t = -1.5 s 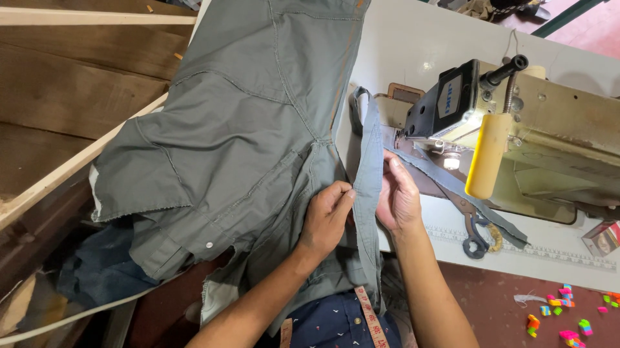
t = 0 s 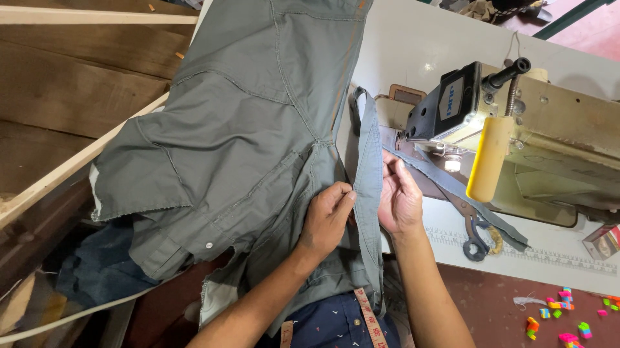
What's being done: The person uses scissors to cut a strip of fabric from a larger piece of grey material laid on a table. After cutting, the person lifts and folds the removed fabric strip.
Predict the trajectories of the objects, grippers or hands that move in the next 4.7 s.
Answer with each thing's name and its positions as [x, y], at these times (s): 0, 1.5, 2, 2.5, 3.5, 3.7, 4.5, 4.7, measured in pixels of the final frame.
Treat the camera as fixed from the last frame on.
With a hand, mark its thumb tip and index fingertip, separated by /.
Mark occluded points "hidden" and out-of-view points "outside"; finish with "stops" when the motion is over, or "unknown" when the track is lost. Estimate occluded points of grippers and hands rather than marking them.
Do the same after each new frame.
left hand: [353, 192]/[355, 203] [354, 192]/[355, 203] [354, 193]/[355, 204] [353, 194]/[356, 203] [354, 185]/[356, 193] [355, 167]/[356, 175] [370, 220]/[364, 217] [369, 215]/[365, 218]
right hand: [399, 164]/[378, 152] [399, 164]/[378, 153] [399, 164]/[378, 153] [397, 164]/[379, 154] [384, 186]/[374, 176] [375, 209]/[373, 208] [384, 189]/[383, 188] [386, 192]/[382, 192]

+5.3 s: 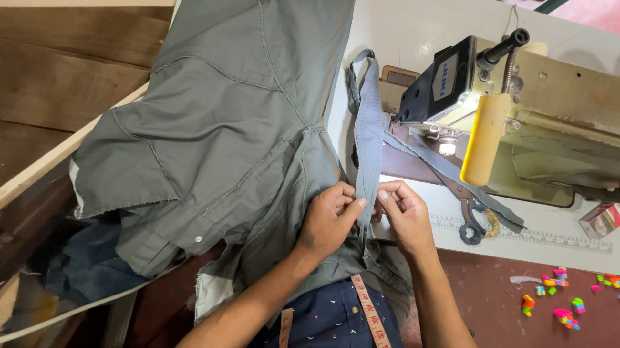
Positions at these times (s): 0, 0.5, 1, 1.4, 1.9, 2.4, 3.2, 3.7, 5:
long grey fabric strip: [369, 143] [368, 143] [363, 154] [362, 161] [371, 163] [377, 164] [381, 164] [389, 159] [391, 157]
left hand: [364, 200]/[360, 202] [360, 200]/[356, 205] [357, 185]/[355, 192] [358, 190]/[350, 195] [367, 206]/[371, 182] [369, 202]/[367, 182] [372, 199]/[361, 180] [380, 231]/[373, 219] [378, 227]/[374, 228]
right hand: [381, 192]/[374, 188] [374, 197]/[372, 201] [368, 214]/[370, 220] [371, 223]/[375, 217] [378, 197]/[376, 193] [384, 197]/[380, 196] [392, 192]/[389, 195] [404, 179]/[401, 181] [408, 173]/[404, 174]

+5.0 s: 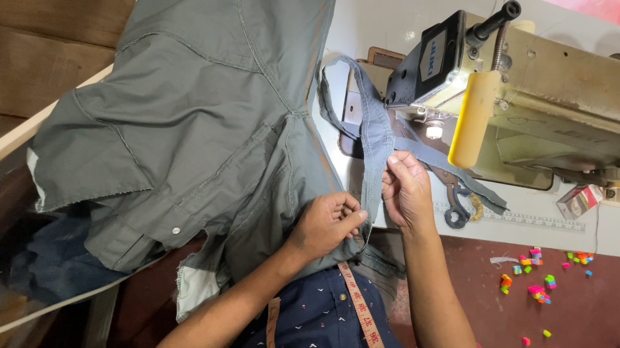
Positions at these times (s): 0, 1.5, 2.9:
long grey fabric strip: [377, 143] [375, 143] [346, 157]
left hand: [364, 215]/[360, 216] [347, 211]/[339, 209] [282, 182]/[280, 172]
right hand: [394, 160]/[390, 161] [377, 171]/[374, 173] [411, 186]/[424, 170]

